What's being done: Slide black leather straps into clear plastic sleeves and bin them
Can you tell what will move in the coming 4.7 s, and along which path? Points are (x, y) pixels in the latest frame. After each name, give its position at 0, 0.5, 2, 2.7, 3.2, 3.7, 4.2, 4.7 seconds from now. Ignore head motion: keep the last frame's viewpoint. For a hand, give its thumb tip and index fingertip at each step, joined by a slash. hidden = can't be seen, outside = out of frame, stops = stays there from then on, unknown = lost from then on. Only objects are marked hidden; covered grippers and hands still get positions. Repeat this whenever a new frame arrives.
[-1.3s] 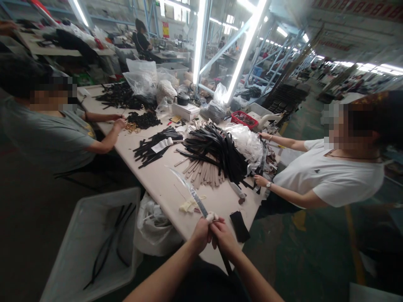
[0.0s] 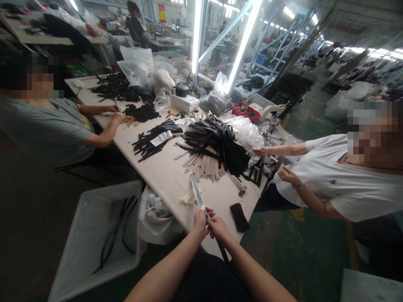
black leather strap: (208, 220) (205, 216) (204, 198) (177, 222) (100, 235) hidden hidden hidden
black leather strap: hidden hidden hidden hidden hidden (205, 152) (202, 153) (195, 179)
small white cloth: (202, 209) (183, 186) (204, 193) (162, 193) (105, 202) (162, 202) (147, 206) (178, 183)
left hand: (205, 207)/(205, 206) (188, 183)/(191, 181) (209, 189)/(209, 192) (162, 190)/(164, 189) (110, 200)/(109, 201) (163, 204)/(165, 197) (148, 207)/(148, 203) (182, 181)/(182, 181)
right hand: (206, 220)/(207, 227) (206, 223)/(206, 226) (207, 154)/(206, 157) (189, 236)/(188, 235) (191, 222)/(189, 222) (212, 158)/(214, 155) (207, 158)/(208, 157) (189, 177)/(188, 182)

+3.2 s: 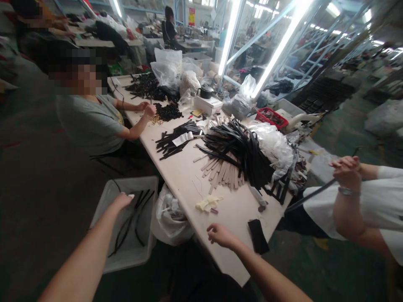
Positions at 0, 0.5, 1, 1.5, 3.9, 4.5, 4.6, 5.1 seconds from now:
black leather strap: hidden (226, 158) (223, 158) (220, 189) (256, 213) (250, 215) (246, 216) (260, 225)
small white cloth: (131, 196) (180, 204) (167, 207) (202, 190) (236, 209) (229, 203) (231, 204) (252, 248)
left hand: (135, 195)/(134, 195) (181, 207)/(183, 199) (168, 208)/(168, 204) (206, 189)/(205, 188) (240, 215)/(237, 211) (236, 206)/(235, 205) (237, 202)/(238, 202) (261, 250)/(256, 250)
right hand: (210, 233)/(207, 232) (234, 166)/(236, 162) (229, 164)/(230, 163) (215, 187)/(211, 191) (247, 210)/(246, 210) (246, 215)/(241, 221) (245, 225)/(240, 231) (277, 186)/(269, 188)

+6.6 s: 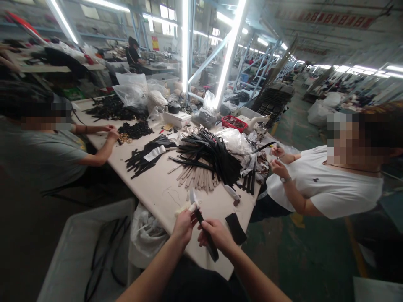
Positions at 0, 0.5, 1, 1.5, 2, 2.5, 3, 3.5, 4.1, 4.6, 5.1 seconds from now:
black leather strap: (205, 228) (203, 230) (205, 224) (207, 234) (204, 226) (205, 226) (202, 228) (201, 230) (199, 227) (203, 225) (193, 221)
small white cloth: (192, 208) (190, 221) (205, 220) (196, 218) (195, 210) (208, 228) (201, 225) (199, 226) (200, 225) (205, 226) (197, 213)
left hand: (198, 206)/(198, 209) (200, 218)/(204, 224) (205, 211)/(212, 218) (202, 216)/(207, 219) (200, 208)/(207, 214) (208, 221)/(216, 228) (201, 219)/(203, 223) (203, 223)/(209, 228) stops
right hand: (200, 221)/(199, 230) (202, 228)/(201, 236) (205, 226)/(204, 235) (205, 231)/(205, 241) (210, 235)/(208, 246) (209, 232)/(209, 244) (210, 240)/(211, 253) (208, 240)/(208, 252) (205, 237)/(206, 249) (205, 232)/(207, 245) (213, 253)/(215, 263)

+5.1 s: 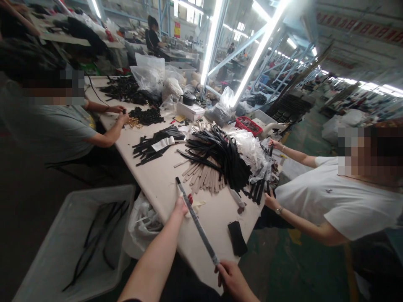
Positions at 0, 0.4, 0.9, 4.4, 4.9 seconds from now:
black leather strap: (197, 223) (202, 224) (209, 231) hidden hidden
small white cloth: (204, 218) (199, 205) (205, 196) hidden hidden
right hand: (216, 264)/(216, 274) (212, 192)/(209, 189) (203, 183)/(199, 187) (222, 191)/(223, 190) (223, 189)/(222, 185)

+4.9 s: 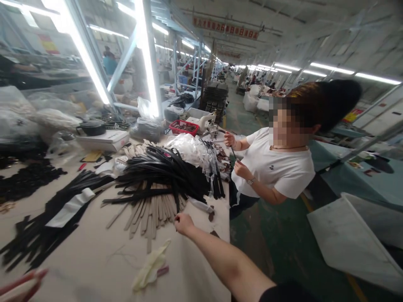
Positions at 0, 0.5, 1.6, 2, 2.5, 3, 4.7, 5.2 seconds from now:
black leather strap: (178, 204) outside outside outside outside outside outside outside
small white cloth: hidden hidden (154, 285) (158, 284) (133, 292) outside hidden outside
right hand: (179, 223)/(177, 217) (207, 285)/(203, 289) outside outside outside outside outside outside

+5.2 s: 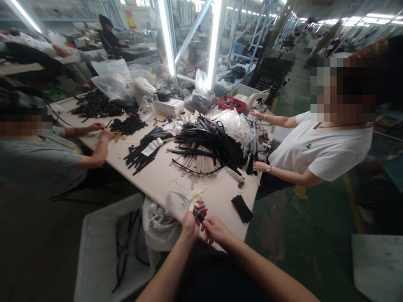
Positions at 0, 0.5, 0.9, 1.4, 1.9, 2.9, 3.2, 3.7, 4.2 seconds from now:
black leather strap: (201, 219) (205, 219) (205, 217) (205, 214) (201, 206) (205, 205) (205, 205) (204, 207) (185, 190)
small white cloth: (191, 208) (199, 210) (190, 203) (187, 196) (195, 194) (196, 192) (194, 188) (199, 191) (180, 185)
left hand: (199, 209)/(201, 210) (202, 208)/(205, 210) (195, 201)/(197, 201) (192, 194)/(195, 193) (196, 190)/(202, 194) (197, 187)/(203, 188) (195, 184)/(201, 184) (204, 190)/(204, 191) (183, 181)/(185, 182)
right hand: (202, 221)/(202, 230) (204, 220)/(205, 229) (206, 221)/(208, 231) (203, 217)/(203, 221) (197, 198)/(196, 206) (199, 194)/(197, 203) (199, 195)/(196, 202) (191, 168)/(191, 175) (212, 215)/(211, 204)

